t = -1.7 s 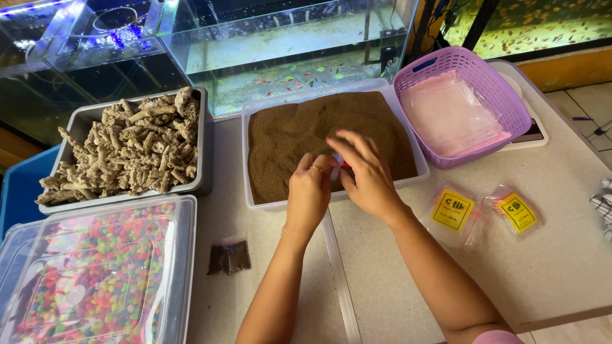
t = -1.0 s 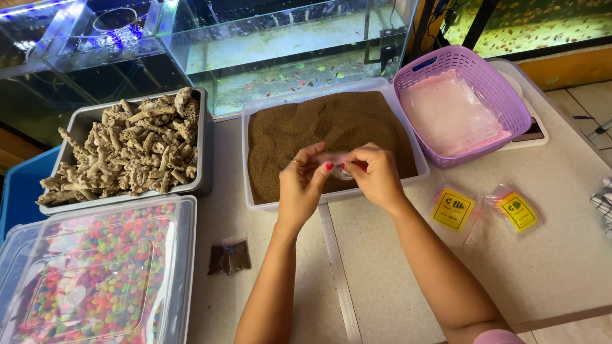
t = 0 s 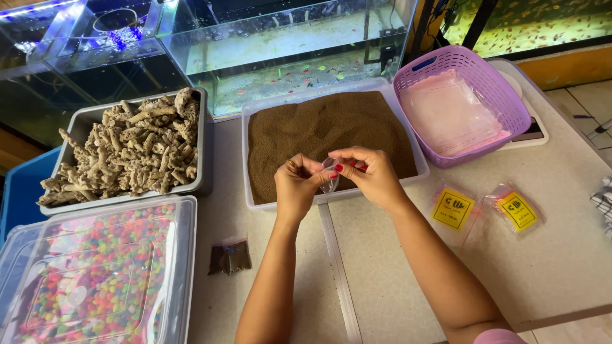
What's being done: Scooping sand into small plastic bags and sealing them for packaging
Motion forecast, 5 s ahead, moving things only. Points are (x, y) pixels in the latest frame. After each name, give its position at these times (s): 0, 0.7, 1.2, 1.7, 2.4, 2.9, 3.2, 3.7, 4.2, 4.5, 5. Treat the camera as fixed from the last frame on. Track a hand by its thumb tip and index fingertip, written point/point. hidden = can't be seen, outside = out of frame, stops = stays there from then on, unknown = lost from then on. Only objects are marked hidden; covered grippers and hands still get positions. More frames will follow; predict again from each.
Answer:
small clear zip bag: (329, 175) (333, 169) (318, 170) (311, 165) (315, 165) (317, 164) (315, 160) (321, 164) (321, 160) (320, 162) (315, 155)
red plastic measuring spoon: hidden hidden (351, 163) (357, 163) (360, 154) (355, 156) (355, 156) (355, 156) (355, 155) stops
left hand: (340, 173)/(324, 170) (337, 164)/(336, 162) (325, 158)/(317, 158) (322, 155)/(314, 155) (326, 158)/(310, 153) (331, 163)/(316, 159) (324, 158)/(314, 159) (329, 164)/(313, 162) (314, 154)/(315, 145) (326, 163)/(316, 157) (315, 155)/(313, 140)
right hand: (331, 166)/(328, 157) (337, 158)/(337, 159) (352, 157)/(353, 151) (373, 174)/(374, 169) (374, 149)/(369, 147) (367, 149)/(367, 147) (368, 150)/(366, 149) (371, 149)/(368, 149) stops

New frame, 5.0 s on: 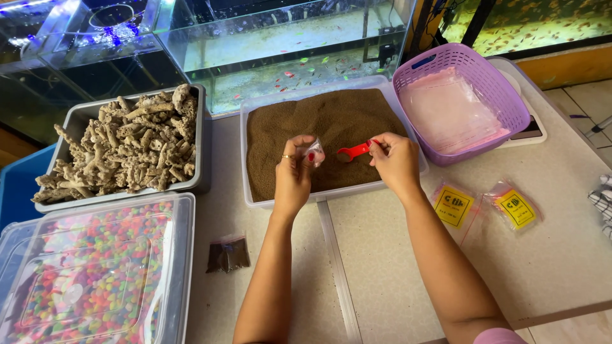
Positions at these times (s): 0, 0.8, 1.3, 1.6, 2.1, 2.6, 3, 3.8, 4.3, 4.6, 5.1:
small clear zip bag: (313, 153) (313, 154) (313, 164) (315, 165) (327, 169) (332, 164) (331, 162) (334, 165) (327, 168) (326, 167) (312, 158)
left hand: (313, 153)/(311, 138) (314, 155)/(314, 157) (325, 165)/(315, 168) (319, 167)/(312, 169) (328, 165)/(321, 174) (355, 186)/(332, 163) (330, 163)/(324, 169) (349, 181)/(343, 149) (346, 183)/(335, 154) (345, 180)/(335, 154) (328, 168)/(314, 146)
right hand: (370, 143)/(368, 147) (371, 145)/(370, 147) (363, 150)/(363, 147) (365, 143)/(370, 134) (336, 166)/(335, 161) (345, 159)/(347, 156) (341, 159)/(341, 159) (344, 161)/(347, 158) (341, 164)/(343, 159) (341, 162)/(343, 157) (379, 168)/(380, 161)

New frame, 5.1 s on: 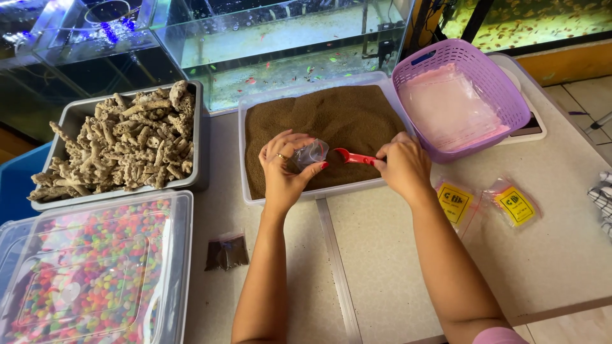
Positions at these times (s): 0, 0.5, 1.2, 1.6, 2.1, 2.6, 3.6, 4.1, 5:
small clear zip bag: (311, 154) (309, 153) (310, 154) (309, 154) (311, 156) (322, 160) (307, 149) (298, 146) (307, 150)
red plastic measuring spoon: (356, 158) (353, 154) (347, 150) (348, 150) (358, 137) (353, 147) (332, 139) (349, 147) (353, 143)
left hand: (327, 164)/(313, 142) (327, 165)/(312, 141) (327, 167)/(314, 144) (325, 166)/(310, 143) (325, 168)/(311, 148) (338, 171)/(325, 153) (323, 150)/(305, 140) (316, 151)/(298, 139) (323, 157)/(308, 144)
right hand: (378, 164)/(379, 157) (371, 157)/(373, 151) (356, 142)/(353, 144) (365, 142)/(357, 144) (385, 130)/(379, 128) (374, 137)/(368, 136) (359, 141)/(352, 137) (362, 139)/(358, 139) (378, 134)/(371, 132)

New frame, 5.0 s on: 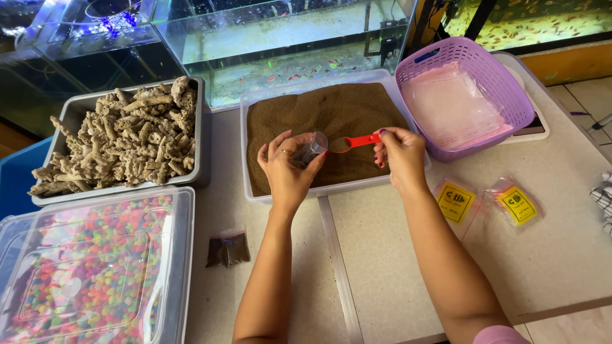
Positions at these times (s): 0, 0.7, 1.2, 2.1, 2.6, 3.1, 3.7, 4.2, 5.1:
small clear zip bag: (311, 148) (317, 150) (321, 155) (315, 150) (312, 147) (305, 145) (309, 146) (319, 149) (330, 153)
red plastic measuring spoon: (357, 141) (365, 136) (359, 139) (337, 145) (344, 138) (357, 144) (355, 146) (366, 132) (350, 148)
left hand: (326, 156)/(312, 143) (331, 160)/(318, 145) (336, 162)/(325, 147) (332, 154)/(317, 139) (327, 150)/(312, 137) (320, 149)/(305, 137) (323, 152)/(309, 139) (332, 156)/(319, 142) (344, 159)/(331, 145)
right hand: (382, 133)/(375, 131) (390, 129)/(384, 127) (387, 128)/(381, 126) (355, 146)/(348, 143) (372, 139)/(364, 133) (372, 136)/(367, 137) (376, 137)/(370, 137) (396, 125)/(390, 123) (366, 142)/(361, 140)

